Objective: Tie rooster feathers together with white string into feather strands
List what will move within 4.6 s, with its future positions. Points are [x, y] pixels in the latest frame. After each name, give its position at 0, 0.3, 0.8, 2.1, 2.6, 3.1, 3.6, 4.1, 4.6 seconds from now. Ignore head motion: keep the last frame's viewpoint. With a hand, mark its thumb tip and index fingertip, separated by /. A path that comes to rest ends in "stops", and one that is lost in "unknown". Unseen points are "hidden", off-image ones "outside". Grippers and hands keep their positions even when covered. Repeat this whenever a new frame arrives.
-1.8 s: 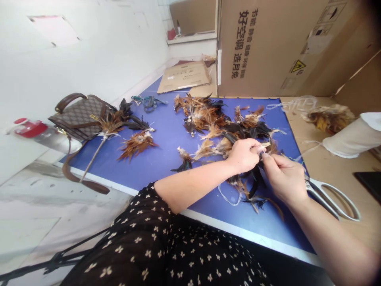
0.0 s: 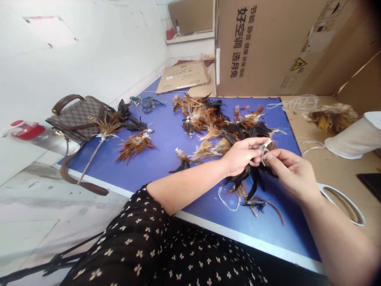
large black feather bundle: [251, 165] [250, 167] [245, 180] [240, 179] [233, 148] [232, 145] [232, 146] [236, 169] [251, 192]
white string: hidden hidden hidden [282, 156] [266, 144] [269, 143] [267, 140] [276, 140] [281, 152]
loose brown feathers: [240, 191] [240, 191] [240, 191] [240, 191] [220, 222] [238, 168] [237, 168] hidden hidden
left hand: [264, 154]/[272, 141] [264, 155]/[271, 141] [276, 156]/[272, 158] [257, 155]/[255, 161] [254, 139]/[249, 152] [239, 136]/[248, 150] [251, 140]/[243, 146] [257, 143]/[252, 151] [265, 159]/[261, 167]
right hand: [266, 154]/[264, 160] [260, 158]/[263, 159] [272, 152]/[271, 157] [274, 158]/[276, 165] [233, 243]/[212, 232] [244, 169]/[239, 167] [233, 243]/[213, 221] [264, 154]/[261, 160] [273, 154]/[272, 159]

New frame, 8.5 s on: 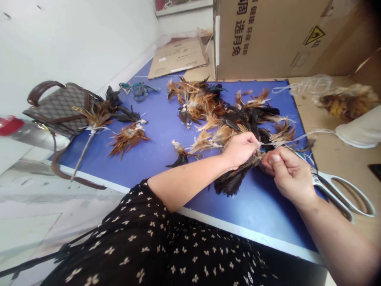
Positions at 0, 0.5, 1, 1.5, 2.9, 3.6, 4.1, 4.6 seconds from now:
large black feather bundle: [236, 176] [241, 172] [240, 169] [256, 181] [248, 173] [254, 178] [255, 178] [251, 175]
white string: [279, 145] [304, 140] [303, 140] [274, 152] [275, 154] [273, 151] [277, 147] [275, 149]
left hand: [263, 146]/[256, 149] [273, 162]/[273, 164] [275, 153]/[269, 156] [270, 151]/[269, 149] [275, 153]/[276, 156] [265, 150]/[265, 156] [279, 148]/[267, 148] [276, 153]/[276, 154]
right hand: [271, 155]/[267, 168] [273, 150]/[269, 157] [267, 154]/[265, 151] [281, 152]/[278, 156] [275, 153]/[273, 150] [284, 150]/[284, 151] [285, 148]/[286, 149] [280, 150]/[282, 148]

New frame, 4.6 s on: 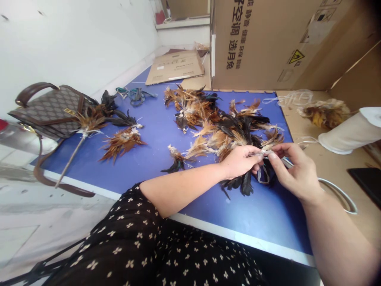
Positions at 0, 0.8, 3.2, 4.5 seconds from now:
large black feather bundle: [245, 178] [262, 186] [234, 130] [230, 131]
scissors with pale handles: [330, 190] [330, 190] [297, 185] [281, 168]
white string: [267, 153] [270, 153] [279, 131] [278, 138]
left hand: [267, 157]/[267, 158] [265, 159]/[257, 166] [253, 130]/[252, 134] [251, 134]/[255, 138]
right hand: [271, 155]/[272, 152] [275, 148]/[275, 153] [304, 185]/[281, 195] [283, 171]/[279, 188]

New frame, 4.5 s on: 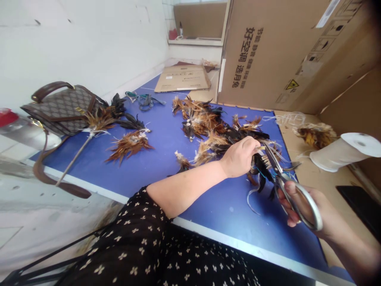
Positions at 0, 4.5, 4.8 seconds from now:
large black feather bundle: [237, 145] [126, 136] [126, 136]
left hand: [256, 149]/[260, 153] [205, 135]/[195, 143] [197, 143]/[184, 152]

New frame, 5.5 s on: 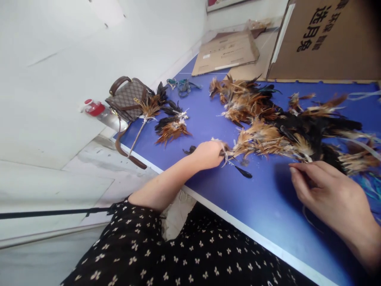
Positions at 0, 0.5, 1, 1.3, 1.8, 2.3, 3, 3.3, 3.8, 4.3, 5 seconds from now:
small dark feather bundle: [214, 153] [221, 157] [241, 155] [276, 156] [276, 185] [273, 186] [265, 187] [269, 194] [264, 193] [271, 188] [267, 192]
left hand: [221, 154]/[225, 153] [236, 161]/[240, 159] [252, 164]/[257, 160] [315, 153]/[300, 156] [314, 158]/[298, 167] [303, 156]/[302, 160] [315, 174]/[293, 175] [318, 191]/[290, 195] [308, 183]/[291, 191] [296, 184]/[299, 188] [311, 176]/[295, 182]
right hand: [290, 172]/[289, 169] [288, 186]/[281, 185] [327, 179]/[318, 177] [365, 172]/[361, 170] [359, 169]/[358, 174] [340, 183]/[348, 177] [324, 179]/[325, 175] [314, 178]/[317, 167] [322, 175]/[319, 180] [325, 178]/[324, 179] unknown

